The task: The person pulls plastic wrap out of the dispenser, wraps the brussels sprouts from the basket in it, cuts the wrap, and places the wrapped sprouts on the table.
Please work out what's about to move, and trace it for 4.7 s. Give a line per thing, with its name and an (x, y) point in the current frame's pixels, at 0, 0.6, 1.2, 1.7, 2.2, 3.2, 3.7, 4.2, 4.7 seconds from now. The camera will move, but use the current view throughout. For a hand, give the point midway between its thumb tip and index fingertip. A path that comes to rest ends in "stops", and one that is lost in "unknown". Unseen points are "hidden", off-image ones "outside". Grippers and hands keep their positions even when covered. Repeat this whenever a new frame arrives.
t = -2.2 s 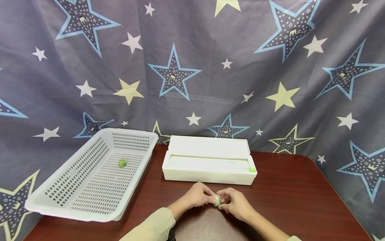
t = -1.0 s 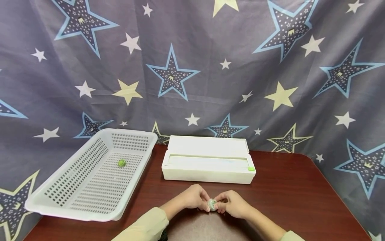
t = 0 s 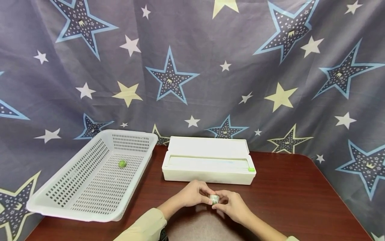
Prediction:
plastic-wrapped brussels sprout: (214, 199) (217, 198) (216, 191) (214, 194) (214, 194) (213, 193) (214, 189) (211, 192) (212, 192)
right hand: (208, 200) (213, 200) (212, 191) (212, 193) (212, 191) (209, 192) (210, 187) (207, 193) (207, 194)

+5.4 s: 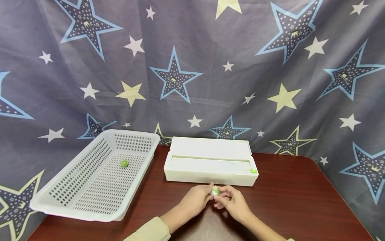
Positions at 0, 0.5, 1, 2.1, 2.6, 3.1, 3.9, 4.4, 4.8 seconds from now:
plastic-wrapped brussels sprout: (215, 191) (214, 195) (213, 197) (217, 197) (212, 199) (215, 198) (217, 202) (236, 195) (260, 188)
left hand: (210, 189) (211, 194) (210, 201) (211, 200) (209, 202) (210, 196) (211, 199) (208, 193) (199, 186)
right hand: (211, 193) (212, 195) (212, 193) (209, 197) (207, 198) (210, 197) (212, 201) (233, 195) (256, 187)

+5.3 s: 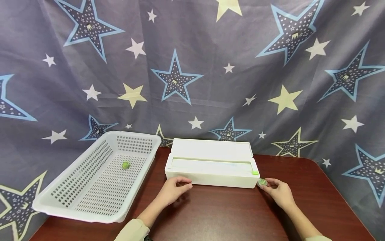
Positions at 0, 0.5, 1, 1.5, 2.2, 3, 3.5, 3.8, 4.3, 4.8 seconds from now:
left hand: (188, 183) (178, 176) (175, 172) (171, 169) (169, 165) (169, 164) (169, 160) (168, 158) (165, 157) (161, 156)
right hand: (259, 182) (254, 182) (257, 183) (260, 184) (255, 171) (243, 171) (244, 166) (244, 164) (246, 165) (251, 164)

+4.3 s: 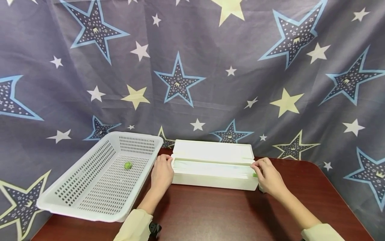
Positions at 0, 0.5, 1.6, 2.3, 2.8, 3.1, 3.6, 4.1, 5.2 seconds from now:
clear plastic wrap sheet: (213, 165) (213, 164) (212, 161) (211, 168) (210, 178) (210, 188) (211, 199) (211, 204) (210, 205)
left hand: (167, 158) (163, 157) (158, 149) (154, 166) (150, 182) (150, 194) (152, 214) (155, 221) (156, 221)
right hand: (247, 166) (252, 165) (258, 159) (263, 176) (265, 195) (266, 206) (261, 225) (252, 231) (247, 233)

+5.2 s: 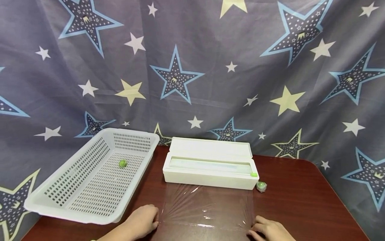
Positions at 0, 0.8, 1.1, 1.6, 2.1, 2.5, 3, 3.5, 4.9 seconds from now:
left hand: (152, 222) (151, 224) (152, 224) (156, 217) (149, 183) (127, 143) (121, 141) (121, 154) (121, 161)

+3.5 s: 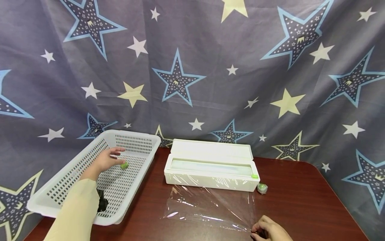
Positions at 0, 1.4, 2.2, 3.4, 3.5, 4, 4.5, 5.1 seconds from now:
bare green brussels sprout: (125, 165) (126, 163) (137, 147) (163, 146) (165, 148) (181, 163) (198, 182) (207, 199)
left hand: (122, 156) (122, 163) (134, 147) (159, 147) (161, 149) (176, 163) (194, 182) (204, 199)

